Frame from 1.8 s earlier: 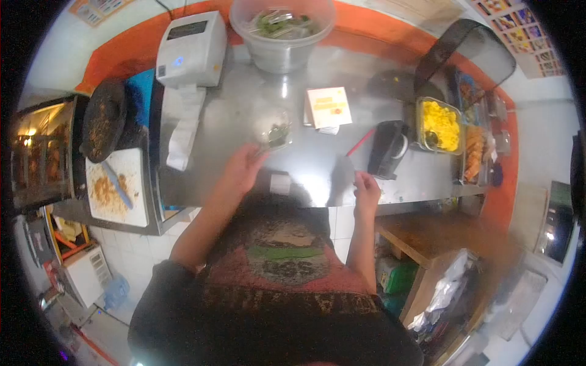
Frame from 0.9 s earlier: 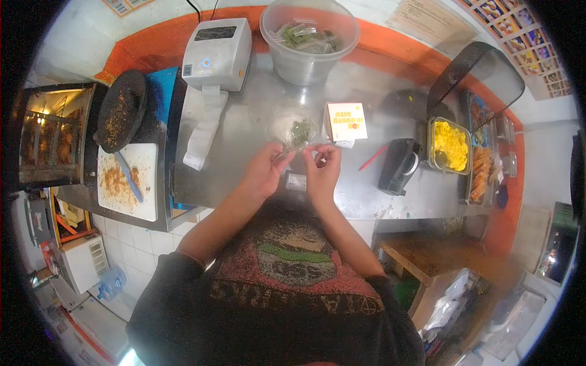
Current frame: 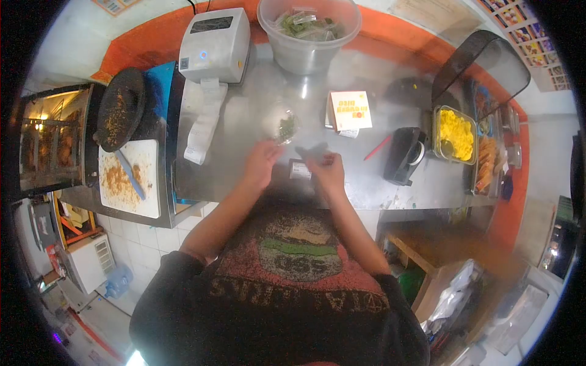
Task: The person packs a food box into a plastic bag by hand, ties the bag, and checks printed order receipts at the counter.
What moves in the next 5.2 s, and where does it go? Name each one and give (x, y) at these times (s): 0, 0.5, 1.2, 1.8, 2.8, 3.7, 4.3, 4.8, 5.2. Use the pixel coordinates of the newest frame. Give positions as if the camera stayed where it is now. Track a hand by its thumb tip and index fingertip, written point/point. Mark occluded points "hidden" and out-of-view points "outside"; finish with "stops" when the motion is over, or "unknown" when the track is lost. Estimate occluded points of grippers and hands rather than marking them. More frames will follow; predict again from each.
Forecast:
white and yellow food box: (350, 110) (350, 110) (350, 110) (385, 156) (404, 333) (430, 320) stops
small clear packet of rice and greens: (277, 125) (250, 117) (284, 131) (303, 152) hidden hidden hidden hidden hidden
small printed order slip: (300, 169) (288, 141) (292, 135) hidden hidden hidden hidden hidden hidden
long printed order receipt: (348, 133) (348, 133) (348, 133) (376, 186) (396, 337) (431, 329) hidden hidden hidden
left hand: (268, 145)/(272, 143) (244, 141)/(247, 135) (299, 135)/(282, 114) (382, 156)/(374, 146) (427, 321)/(425, 317) (455, 316)/(456, 315) (453, 317)/(455, 318) (448, 311)/(449, 310) (439, 307)/(442, 302)
right hand: (309, 162)/(322, 155) (293, 149)/(303, 138) (374, 122)/(376, 123) (397, 164)/(393, 161) (403, 339)/(399, 335) (451, 316)/(452, 315) (453, 315)/(455, 313) (452, 316)/(452, 315) (452, 325)/(451, 324)

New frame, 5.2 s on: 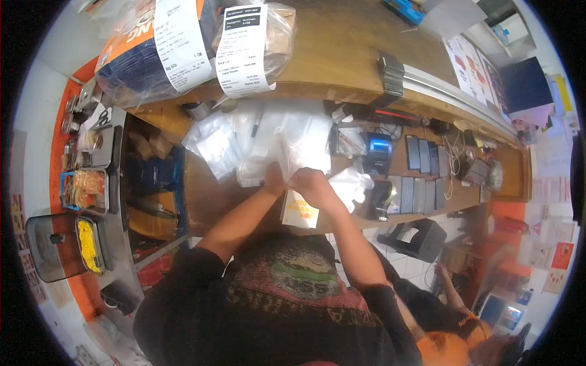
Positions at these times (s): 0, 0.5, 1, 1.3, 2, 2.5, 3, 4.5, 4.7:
clear plastic bag: (287, 163) (316, 228) (361, 213) (379, 222) (346, 269) (349, 273) (334, 274) (311, 255) (307, 252)
left hand: (291, 170)/(284, 163) (292, 173)/(288, 156) (327, 255)/(342, 214) (316, 223)/(316, 219) (317, 253)/(324, 241) (336, 287)/(343, 279) (326, 289)/(327, 282) (251, 233)/(249, 228) (257, 235)/(261, 234)
right hand: (294, 183)/(295, 182) (381, 216)/(373, 214) (418, 225)/(415, 205) (436, 247)/(436, 237) (365, 270)/(362, 267) (354, 285)/(351, 281) (336, 288)/(336, 281) (367, 256)/(370, 250) (348, 260)/(356, 247)

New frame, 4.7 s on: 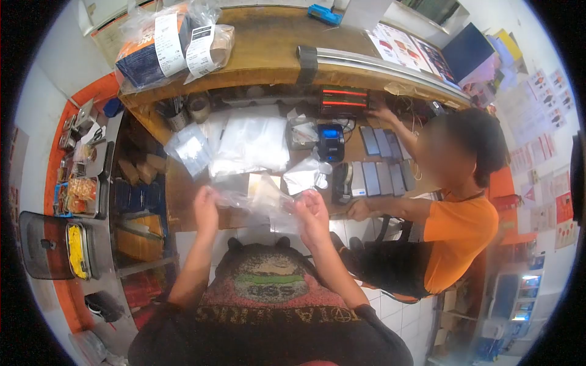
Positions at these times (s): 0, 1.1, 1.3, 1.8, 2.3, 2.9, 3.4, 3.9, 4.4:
clear plastic bag: (259, 205) (267, 205) (265, 214) (264, 213) (253, 203) (265, 205) (267, 221) (271, 225) (267, 204)
left hand: (217, 197)/(221, 196) (241, 214)/(241, 208) (254, 212)/(253, 198) (260, 210)/(254, 204) (222, 192)/(221, 190) (239, 195)/(227, 210) (257, 209)/(256, 206) (255, 215)/(262, 206) (229, 197)/(233, 179)
right hand: (296, 204)/(303, 193) (294, 206)/(303, 201) (281, 214)/(289, 205) (285, 207)/(292, 206) (281, 209)/(290, 202) (290, 203)/(298, 202) (281, 208)/(283, 201) (288, 216)/(288, 209) (307, 200)/(310, 201)

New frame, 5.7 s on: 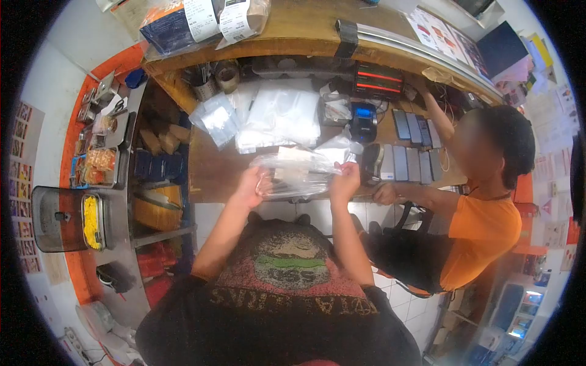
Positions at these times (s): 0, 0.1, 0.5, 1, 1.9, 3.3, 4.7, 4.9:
white and yellow food box: (293, 164) (293, 164) (293, 164) hidden hidden (289, 162) (220, 148) (226, 169)
clear plastic bag: (295, 176) (298, 175) (311, 160) (282, 167) (256, 176) (224, 170) (231, 174) (229, 173)
left hand: (260, 166)/(265, 173) (257, 167)/(262, 168) (290, 171)/(289, 149) (266, 156)/(269, 173) (200, 166)/(205, 185) (221, 171)/(214, 160) (215, 175)/(224, 177) (205, 181)/(208, 181)
right hand: (340, 175)/(342, 168) (344, 168)/(347, 166) (327, 152)/(337, 141) (291, 166)/(299, 145) (306, 127)/(302, 126) (292, 163)/(293, 168) (233, 151)/(231, 145) (226, 179)/(239, 154)

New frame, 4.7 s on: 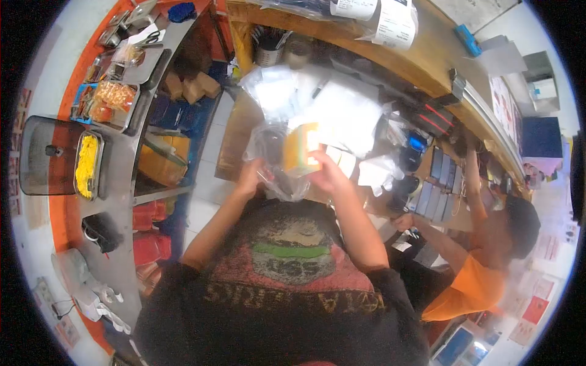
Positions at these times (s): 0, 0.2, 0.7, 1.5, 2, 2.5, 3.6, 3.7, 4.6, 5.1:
white and yellow food box: (301, 149) (279, 161) (281, 156) (273, 155) (270, 158) (280, 159) (291, 160) (289, 160) (292, 164) (303, 169)
clear plastic bag: (277, 163) (276, 162) (275, 163) (275, 161) (273, 160) (279, 155) (286, 163) (284, 163) (299, 163) (302, 167)
long printed order receipt: (342, 162) (342, 162) (342, 162) (309, 164) (304, 159) (300, 154) (358, 165) stops
left hand: (260, 159)/(268, 163) (248, 163)/(250, 163) (251, 170)/(245, 160) (265, 180)/(265, 158) (275, 183)/(272, 149) (272, 181)/(272, 148) (263, 181)/(257, 149) (264, 184)/(258, 153) (285, 185)/(291, 160) (270, 181)/(268, 153)
right hand: (312, 155)/(300, 140) (274, 169)/(292, 144) (294, 157)/(308, 143) (266, 169)/(288, 143) (285, 164)/(293, 142) (306, 158)/(310, 159) (317, 156)/(320, 149) (309, 159)/(312, 151) (338, 160)/(338, 156) (336, 168)/(352, 154)

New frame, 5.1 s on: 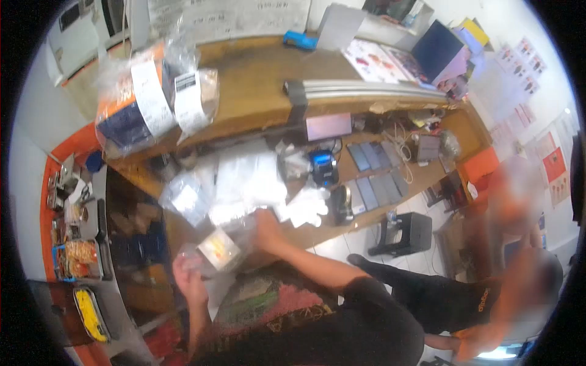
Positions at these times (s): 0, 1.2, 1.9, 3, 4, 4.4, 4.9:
white and yellow food box: (220, 249) hidden hidden hidden (226, 239) (229, 240) (231, 243)
clear plastic bag: (218, 249) (224, 240) (221, 246) (228, 243) (212, 245) (216, 243) (219, 243)
left hand: (199, 271)/(186, 253) (226, 248)/(216, 236) (233, 241)/(233, 231) (227, 234)/(227, 225) (220, 235)/(218, 231) (229, 234)/(233, 238) (229, 234)/(231, 238)
right hand: (249, 233)/(255, 214) (219, 257)/(211, 220) (231, 234)/(220, 223) (150, 62)/(153, 42) (269, 229)/(266, 226) (283, 213)/(283, 205) (278, 205)/(276, 202)

